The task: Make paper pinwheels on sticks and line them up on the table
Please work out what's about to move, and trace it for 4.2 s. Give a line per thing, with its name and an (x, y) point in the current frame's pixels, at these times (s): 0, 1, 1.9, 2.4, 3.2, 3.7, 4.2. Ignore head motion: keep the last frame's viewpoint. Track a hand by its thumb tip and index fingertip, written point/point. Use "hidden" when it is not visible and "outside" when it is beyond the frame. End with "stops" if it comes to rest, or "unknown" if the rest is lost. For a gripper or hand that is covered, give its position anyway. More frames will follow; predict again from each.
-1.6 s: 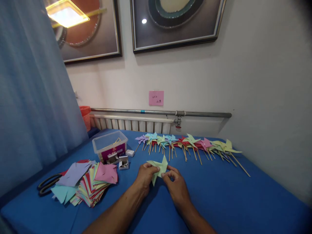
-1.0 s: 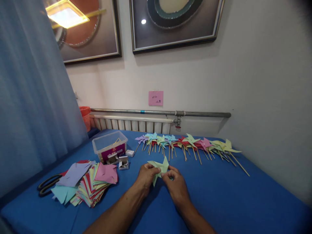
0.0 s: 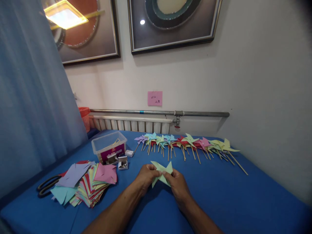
light green paper pinwheel: (162, 174) (162, 174) hidden hidden (162, 172) (168, 168) (168, 169)
left hand: (163, 172)/(159, 172) (164, 172)/(158, 173) (138, 166)/(138, 168) (123, 163)/(124, 164) (123, 164)/(124, 166) (141, 169)/(142, 172) (143, 173)/(145, 176)

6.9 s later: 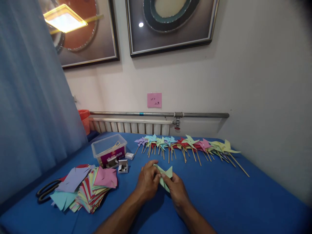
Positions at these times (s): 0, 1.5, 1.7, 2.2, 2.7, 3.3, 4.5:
left hand: (157, 174)/(160, 177) (156, 174)/(157, 178) (156, 174)/(157, 177) (156, 174)/(157, 177) (155, 165)/(153, 170) (161, 177)/(155, 175) (160, 175)/(157, 176)

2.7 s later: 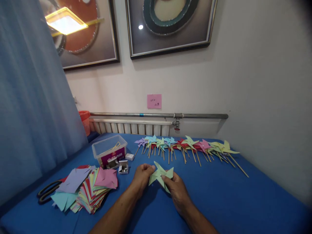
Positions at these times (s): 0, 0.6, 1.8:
left hand: (155, 166)/(153, 171) (161, 178)/(155, 176) (160, 176)/(158, 176)

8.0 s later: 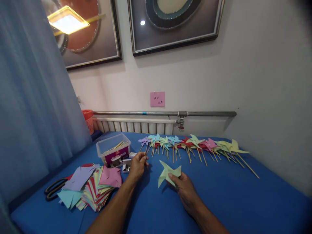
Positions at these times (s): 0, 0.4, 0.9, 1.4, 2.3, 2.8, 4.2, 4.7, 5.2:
thin wooden stick: (146, 155) (148, 164) (151, 163) (154, 163) (159, 167) (162, 174) hidden hidden hidden
left hand: (148, 155)/(147, 156) (149, 156)/(147, 159) (150, 154)/(149, 156) (153, 156)/(152, 157) (161, 170)/(160, 170) (167, 175)/(164, 177) (166, 176)/(167, 179) (167, 176)/(167, 179) (164, 175)/(165, 178)

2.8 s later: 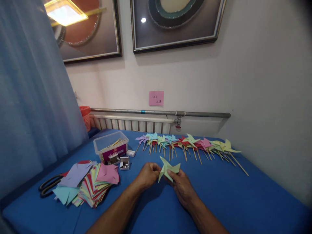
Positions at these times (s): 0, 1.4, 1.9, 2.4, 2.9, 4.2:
left hand: (163, 173)/(161, 174) (163, 174)/(164, 176) (163, 174)/(164, 176) (161, 173)/(161, 175) (160, 173)/(162, 175) (156, 173)/(158, 175)
right hand: (166, 169)/(167, 168) (167, 169)/(169, 167) (167, 168)/(170, 166) (167, 169)/(170, 167) (169, 168)/(172, 167) (172, 166)/(176, 166)

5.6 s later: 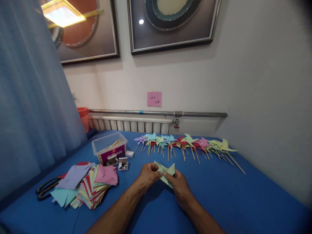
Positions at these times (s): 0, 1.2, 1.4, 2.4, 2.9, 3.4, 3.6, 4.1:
light green paper pinwheel: (165, 173) (174, 165) (173, 167) (170, 168) stops
left hand: (164, 174)/(160, 172) (150, 170)/(151, 171) (150, 169)/(152, 170) (165, 173)/(162, 176) stops
right hand: (161, 172)/(162, 169) (172, 165)/(177, 166) (171, 166)/(174, 166) (167, 167)/(170, 167) stops

